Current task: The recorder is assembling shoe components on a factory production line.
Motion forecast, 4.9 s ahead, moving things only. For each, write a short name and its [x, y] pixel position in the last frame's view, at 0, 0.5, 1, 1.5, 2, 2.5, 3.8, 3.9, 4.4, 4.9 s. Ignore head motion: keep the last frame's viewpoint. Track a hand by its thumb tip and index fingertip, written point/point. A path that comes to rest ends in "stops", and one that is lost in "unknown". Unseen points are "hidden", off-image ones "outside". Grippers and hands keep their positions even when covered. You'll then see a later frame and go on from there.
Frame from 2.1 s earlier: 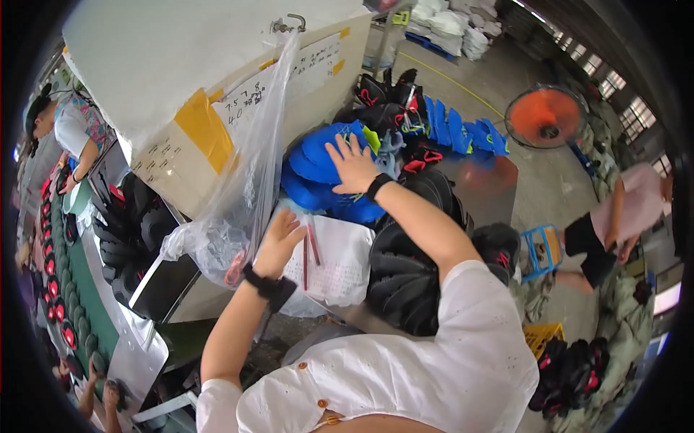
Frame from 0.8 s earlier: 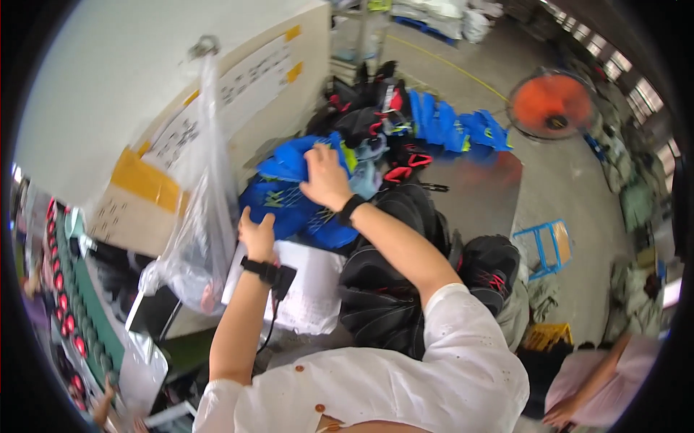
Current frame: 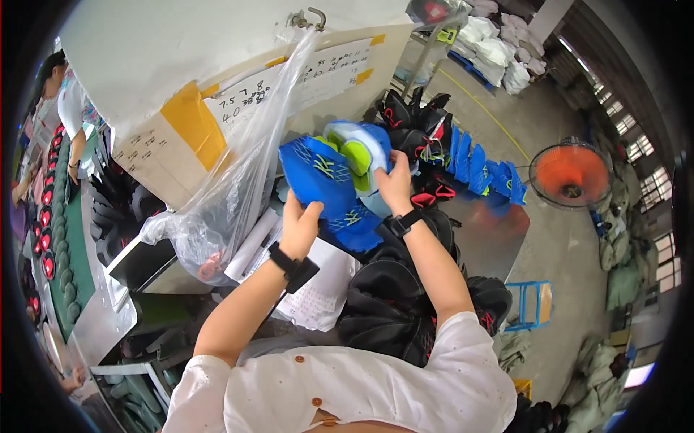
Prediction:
stack of blue shoe uppers: [334, 168] [318, 205] [240, 245] [158, 289] [134, 311] [122, 347] [76, 313] [78, 311] [80, 310] [80, 304]
left hand: [319, 204]/[313, 183] [270, 278]/[264, 232] [240, 316]/[241, 297] [194, 318]/[172, 301] [156, 339]/[133, 320] [138, 368]/[119, 356] [84, 311]/[80, 301] [85, 312]/[80, 302] [86, 322]/[83, 314] [87, 330]/[86, 322]
right hand: [379, 167]/[390, 153] [376, 222]/[399, 192] [272, 280]/[272, 248] [180, 337]/[172, 303] [174, 339]/[178, 287] [163, 348]/[154, 322] [74, 282]/[81, 273] [74, 279]/[85, 272] [80, 276]/[90, 281] [80, 279]/[89, 279]

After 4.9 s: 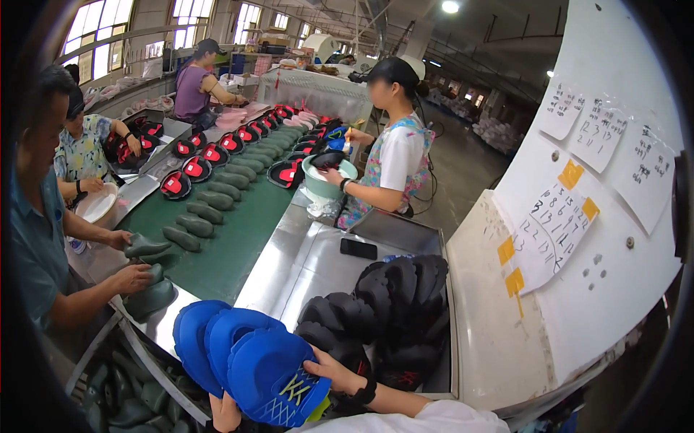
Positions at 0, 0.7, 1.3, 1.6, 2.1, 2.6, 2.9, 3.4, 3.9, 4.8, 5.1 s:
stack of blue shoe uppers: [252, 360] [246, 362] [250, 367] [249, 368] [247, 370] [244, 380] [229, 406] [239, 420] [243, 429] outside outside
left hand: [228, 385]/[225, 366] [211, 390]/[211, 372] [228, 398]/[220, 377] [240, 407]/[226, 373] [256, 402]/[228, 369] [246, 422]/[222, 384] outside/[215, 414] outside/[217, 426] outside outside outside
right hand: [303, 361]/[288, 348] [302, 350]/[287, 345] [305, 348]/[288, 349] [301, 350]/[285, 352] [301, 359]/[280, 354] [294, 367]/[279, 369] [280, 393]/[265, 395] [299, 412]/[286, 407] [279, 417]/[268, 423] outside/[267, 430] outside/[271, 429]

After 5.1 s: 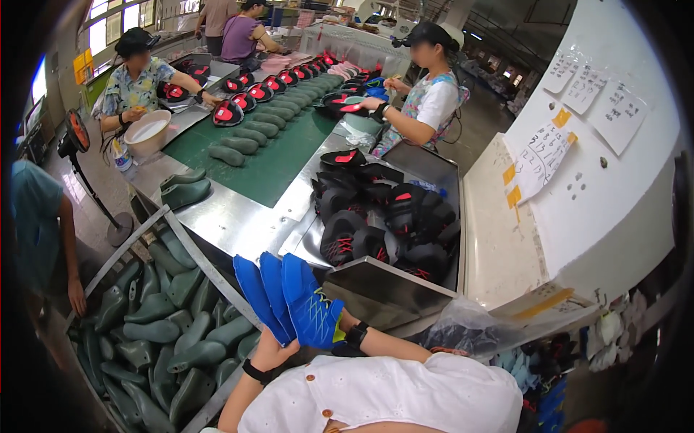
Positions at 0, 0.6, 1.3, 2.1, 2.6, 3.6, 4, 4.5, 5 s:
stack of blue shoe uppers: [288, 300] [276, 288] [276, 281] [291, 279] [283, 289] [283, 295] [295, 289] [298, 286] [302, 290]
left hand: [301, 342]/[288, 310] [242, 319]/[238, 294] [236, 313]/[230, 293] [275, 314]/[268, 295] [264, 315]/[258, 295] [251, 305]/[255, 290] [273, 312]/[267, 289] [262, 301]/[256, 282] [266, 303]/[266, 283]
right hand: [311, 302]/[305, 284] [312, 316]/[308, 283] [318, 306]/[310, 287] [334, 284]/[314, 289] [330, 293]/[322, 282] [334, 295]/[327, 292] [343, 295]/[331, 294] [353, 293]/[336, 292] [349, 290]/[334, 289]

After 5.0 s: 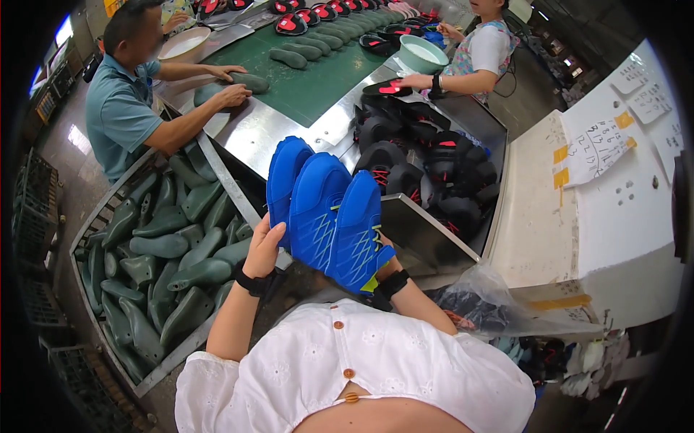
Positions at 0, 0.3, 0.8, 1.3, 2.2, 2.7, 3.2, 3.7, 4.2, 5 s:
stack of blue shoe uppers: [325, 216] [328, 214] [325, 215] [322, 222] [305, 209] [306, 180] [278, 147] [255, 137] [300, 172] [260, 136]
left hand: [283, 225]/[288, 202] [284, 222]/[290, 201] [287, 227]/[289, 205] [312, 255]/[304, 218] [299, 234]/[287, 212] [300, 203]/[286, 188] [268, 157]/[265, 154] [246, 149]/[248, 147] [285, 175]/[282, 168] [243, 157]/[249, 153]
right hand: [374, 227]/[359, 223] [374, 226]/[356, 225] [370, 226]/[354, 222] [365, 221]/[360, 220] [451, 225]/[453, 221] [449, 229]/[445, 233] [445, 233]/[443, 236] [447, 236]/[444, 239] [444, 239]/[441, 244] [443, 239]/[439, 244]

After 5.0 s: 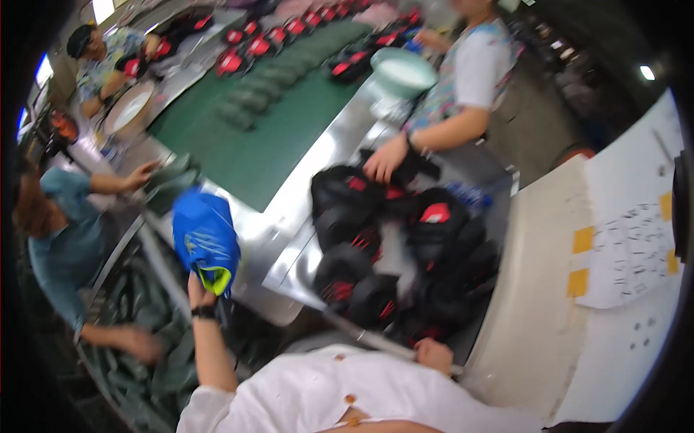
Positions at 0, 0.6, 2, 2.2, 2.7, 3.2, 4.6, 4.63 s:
stack of blue shoe uppers: [206, 238] [239, 252] [234, 259] [237, 258] [240, 216] [256, 221] [245, 242] [236, 241]
left hand: [192, 269]/[199, 260] [234, 276]/[230, 268] [225, 277]/[222, 268] [228, 276]/[225, 267] [223, 231]/[229, 226] [235, 241]/[233, 224] [230, 253]/[216, 248] [224, 252]/[211, 247]
right hand: [421, 345]/[417, 347] [411, 342]/[411, 344] [416, 345]/[416, 349] [418, 343]/[419, 347] [424, 341]/[421, 342] [421, 339]/[421, 339] [427, 333]/[425, 334] [422, 329]/[421, 330]

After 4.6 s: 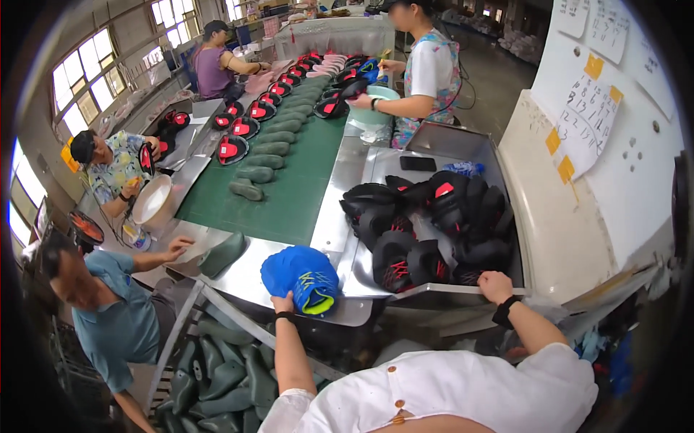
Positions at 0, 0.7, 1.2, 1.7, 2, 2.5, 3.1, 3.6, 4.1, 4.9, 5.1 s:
stack of blue shoe uppers: [299, 278] [297, 276] [298, 280] [314, 276] [313, 279] [311, 280] stops
left hand: [291, 291]/[277, 292] [301, 282]/[281, 289] [305, 293]/[293, 297] [324, 291]/[304, 289] [322, 295]/[302, 293] [321, 296]/[302, 294] [320, 300]/[301, 298] stops

